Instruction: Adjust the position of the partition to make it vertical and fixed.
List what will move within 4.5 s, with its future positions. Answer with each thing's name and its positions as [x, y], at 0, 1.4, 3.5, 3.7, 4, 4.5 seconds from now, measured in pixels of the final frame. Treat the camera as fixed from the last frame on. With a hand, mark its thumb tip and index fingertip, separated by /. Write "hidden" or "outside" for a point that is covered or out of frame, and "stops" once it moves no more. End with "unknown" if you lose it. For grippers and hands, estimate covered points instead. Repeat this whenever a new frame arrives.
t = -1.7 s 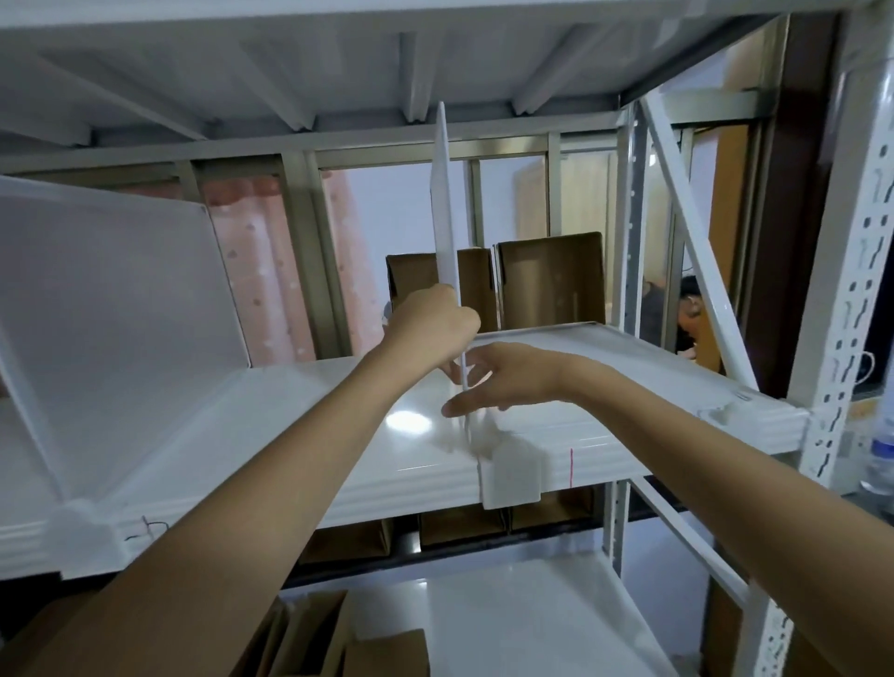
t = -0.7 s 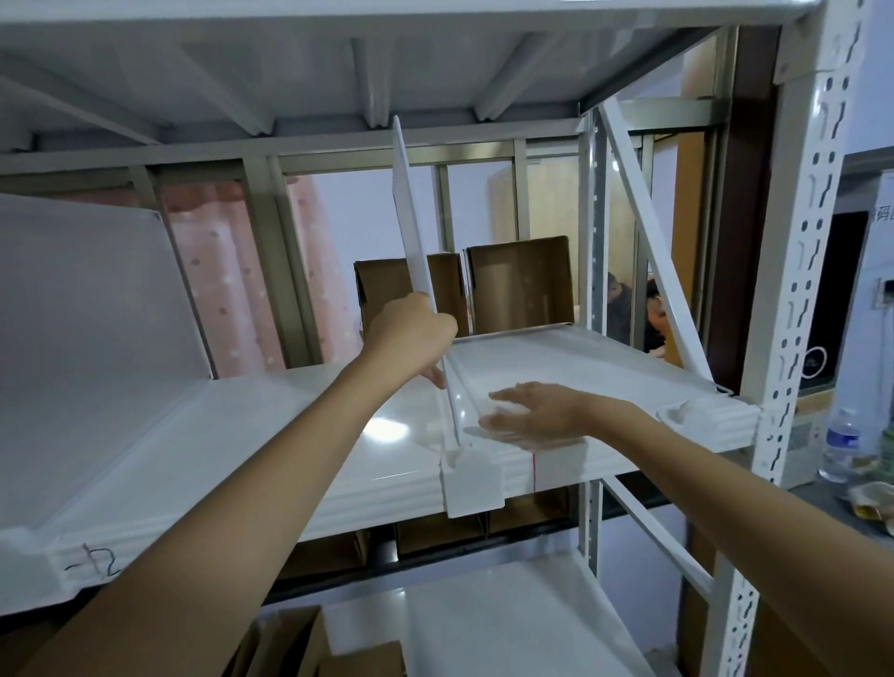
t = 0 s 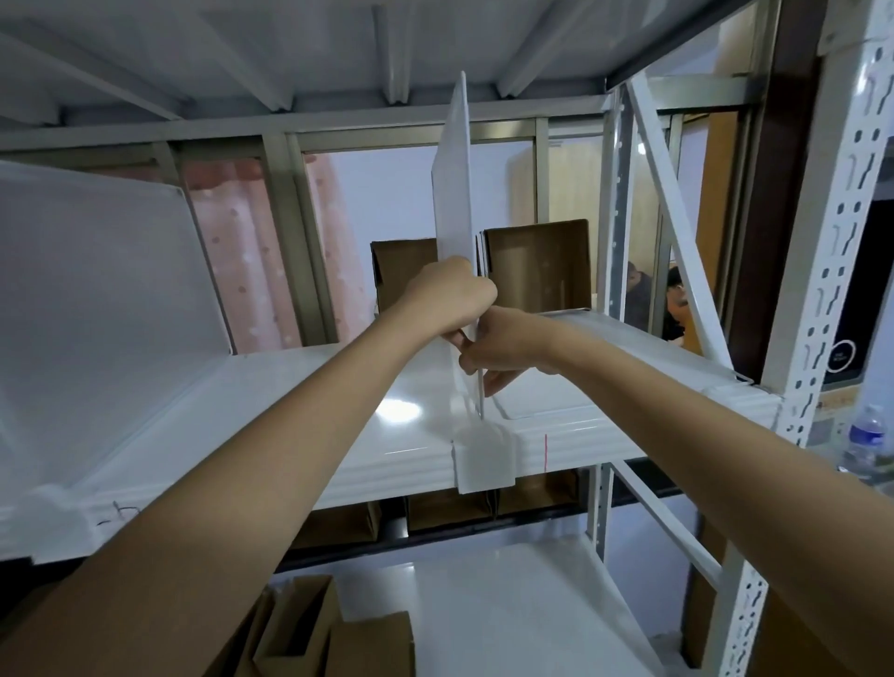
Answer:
translucent white shelf partition: [455, 237] [456, 243] [454, 273] [455, 272] [463, 259] [449, 262]
left hand: [472, 300]/[475, 300] [477, 310]/[473, 305] [462, 345]/[462, 359] [459, 370]/[457, 374] [494, 408]/[490, 436] [524, 403]/[523, 405]

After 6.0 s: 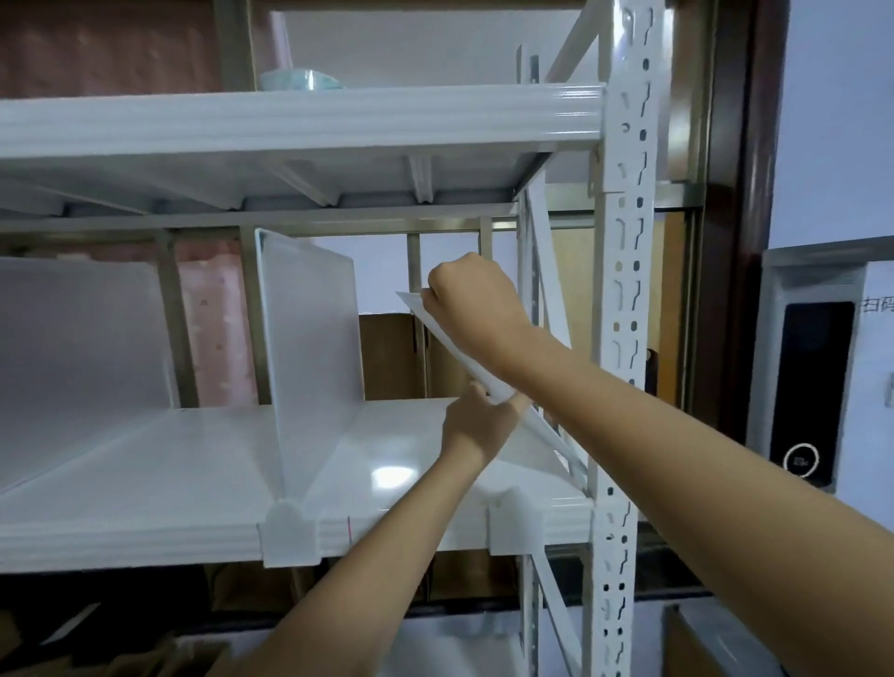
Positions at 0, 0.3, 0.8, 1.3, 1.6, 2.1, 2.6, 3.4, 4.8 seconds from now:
translucent white shelf partition: [489, 380] [464, 378] [454, 345] [491, 310] [493, 311] [491, 313] [503, 312] [504, 320] [499, 346]
right hand: [451, 285]/[455, 305] [414, 287]/[443, 315] [469, 444]/[488, 437] [506, 428]/[502, 423] [513, 433]/[505, 429] [516, 434]/[508, 437] [516, 439]/[507, 432] [515, 450]/[505, 455] [505, 484]/[507, 505]

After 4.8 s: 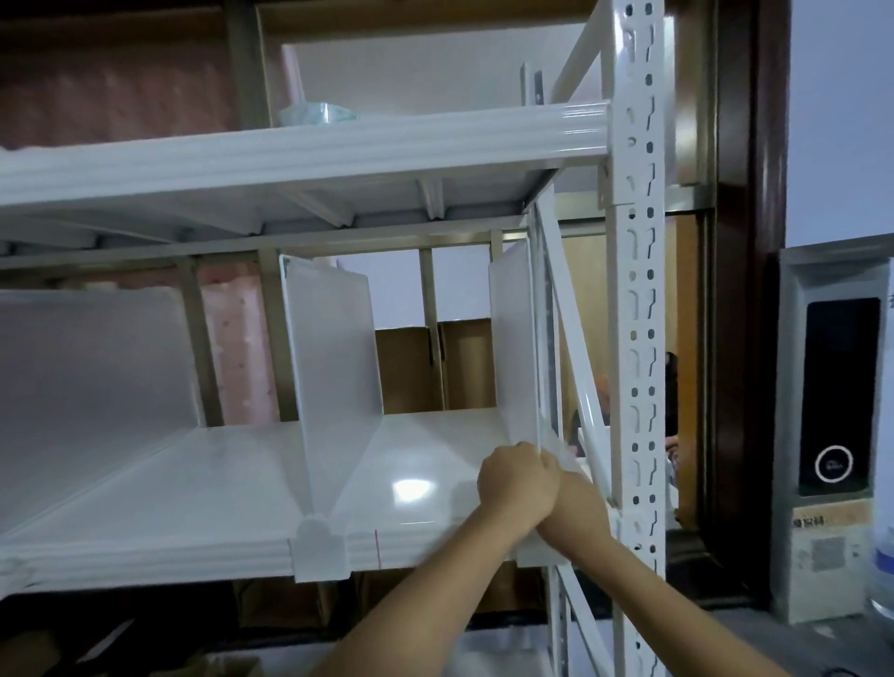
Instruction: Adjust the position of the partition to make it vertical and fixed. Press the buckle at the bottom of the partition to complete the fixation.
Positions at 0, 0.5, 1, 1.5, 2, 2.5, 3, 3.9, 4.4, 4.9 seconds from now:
translucent white shelf partition: [87, 398] [87, 398] [87, 398] [87, 398] [80, 380] [100, 366] [102, 374] [108, 383] [106, 391] [99, 396]
left hand: [537, 442]/[527, 459] [445, 534]/[440, 528] [42, 586]/[64, 563] outside outside outside outside outside outside outside
right hand: [530, 495]/[533, 515] [500, 525]/[525, 492] [149, 601]/[158, 562] outside/[11, 561] outside outside outside/[22, 539] [6, 595]/[25, 545] outside/[24, 541] outside/[15, 539]

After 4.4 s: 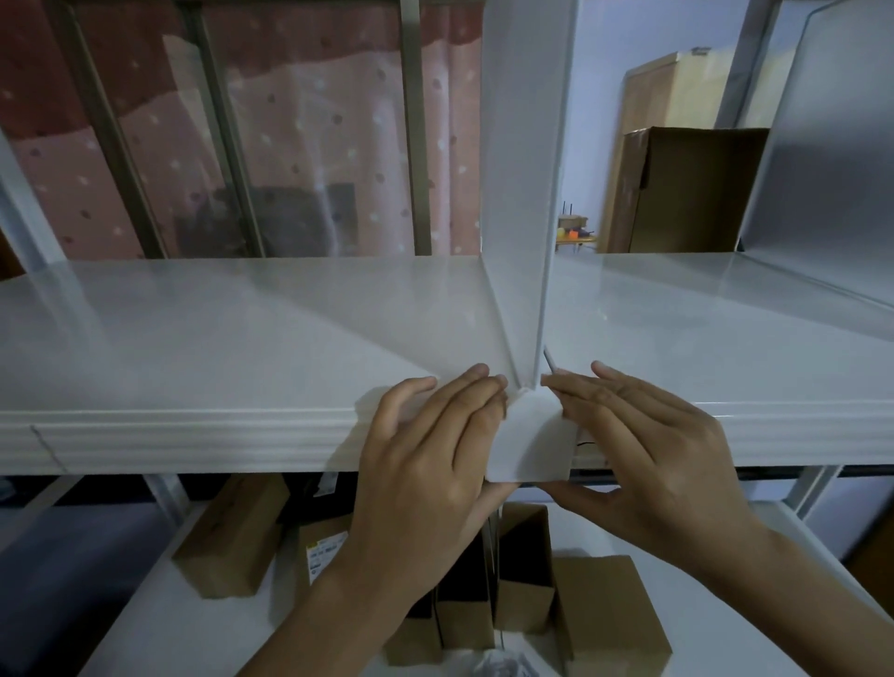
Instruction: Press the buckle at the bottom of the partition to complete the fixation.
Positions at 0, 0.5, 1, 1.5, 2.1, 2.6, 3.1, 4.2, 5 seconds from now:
translucent white shelf partition: [522, 167] [510, 177] [506, 185] [489, 189] [481, 194] [454, 200] [441, 206] [353, 209] [280, 221]
left hand: [515, 456]/[492, 394] [503, 461]/[478, 400] [497, 455]/[467, 398] [485, 456]/[456, 397] [475, 452]/[444, 394] [447, 455]/[415, 396] [430, 446]/[398, 397] [327, 444]/[301, 398] [244, 447]/[219, 400]
right hand: [533, 454]/[561, 393] [515, 451]/[554, 391] [511, 443]/[551, 396] [495, 440]/[530, 392] [482, 439]/[519, 386] [449, 442]/[493, 392] [436, 438]/[478, 392] [332, 442]/[375, 392] [247, 446]/[299, 398]

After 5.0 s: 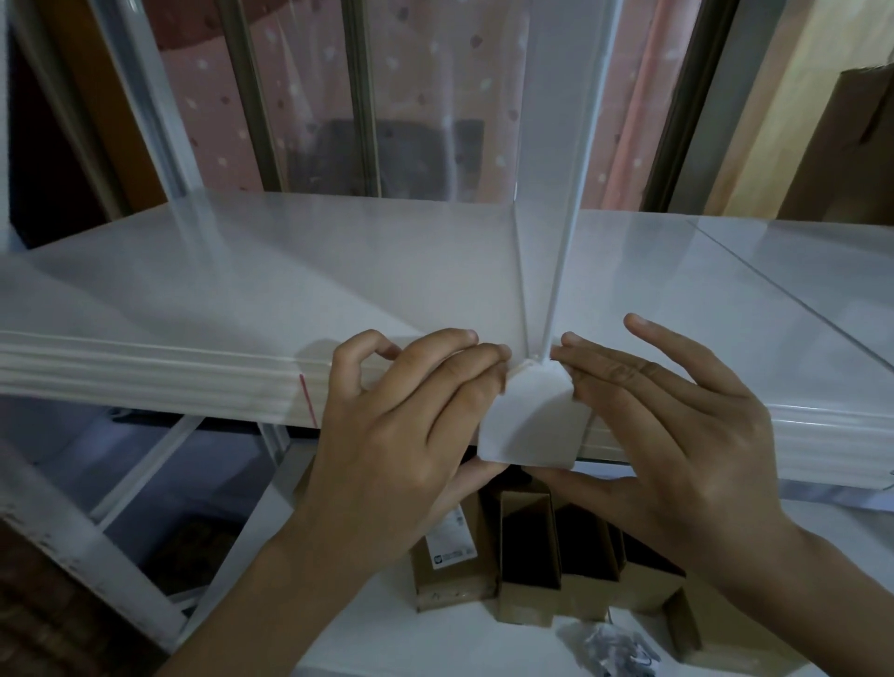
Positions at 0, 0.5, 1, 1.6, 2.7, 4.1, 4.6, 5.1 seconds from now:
translucent white shelf partition: [557, 151] [535, 154] [481, 159] [444, 164] [449, 78] [470, 145] stops
left hand: [519, 422]/[484, 364] [492, 410]/[458, 359] [421, 410]/[390, 356] [357, 410]/[327, 345] [356, 432]/[339, 356] outside outside outside
right hand: [525, 422]/[575, 371] [491, 416]/[543, 368] [425, 407]/[475, 364] [356, 405]/[404, 350] [349, 441]/[389, 347] outside outside outside

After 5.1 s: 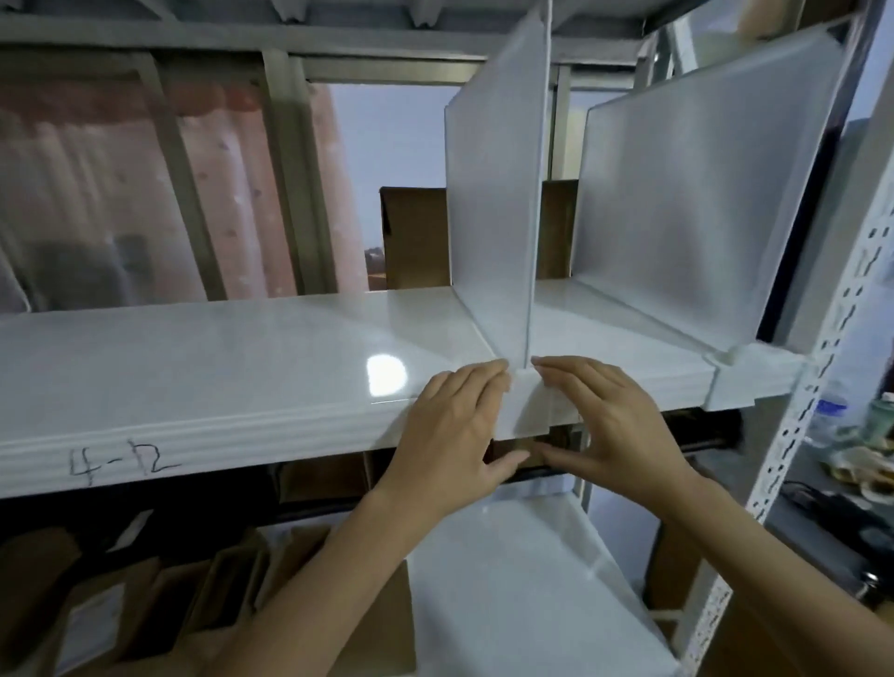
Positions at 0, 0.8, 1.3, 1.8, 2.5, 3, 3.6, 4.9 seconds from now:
translucent white shelf partition: [494, 188] [500, 217] [499, 224] [494, 245] [443, 253] [444, 250] [445, 254] [441, 265]
left hand: [527, 447]/[503, 380] [506, 423]/[506, 366] [501, 418]/[505, 367] [503, 417]/[495, 370] [450, 421]/[436, 373] [454, 425]/[438, 372] [453, 432]/[440, 397] [444, 412]/[433, 399]
right hand: [528, 443]/[537, 372] [522, 416]/[528, 365] [517, 416]/[527, 363] [514, 415]/[520, 362] [459, 417]/[465, 368] [473, 430]/[485, 369] [473, 424]/[487, 389] [462, 421]/[463, 398]

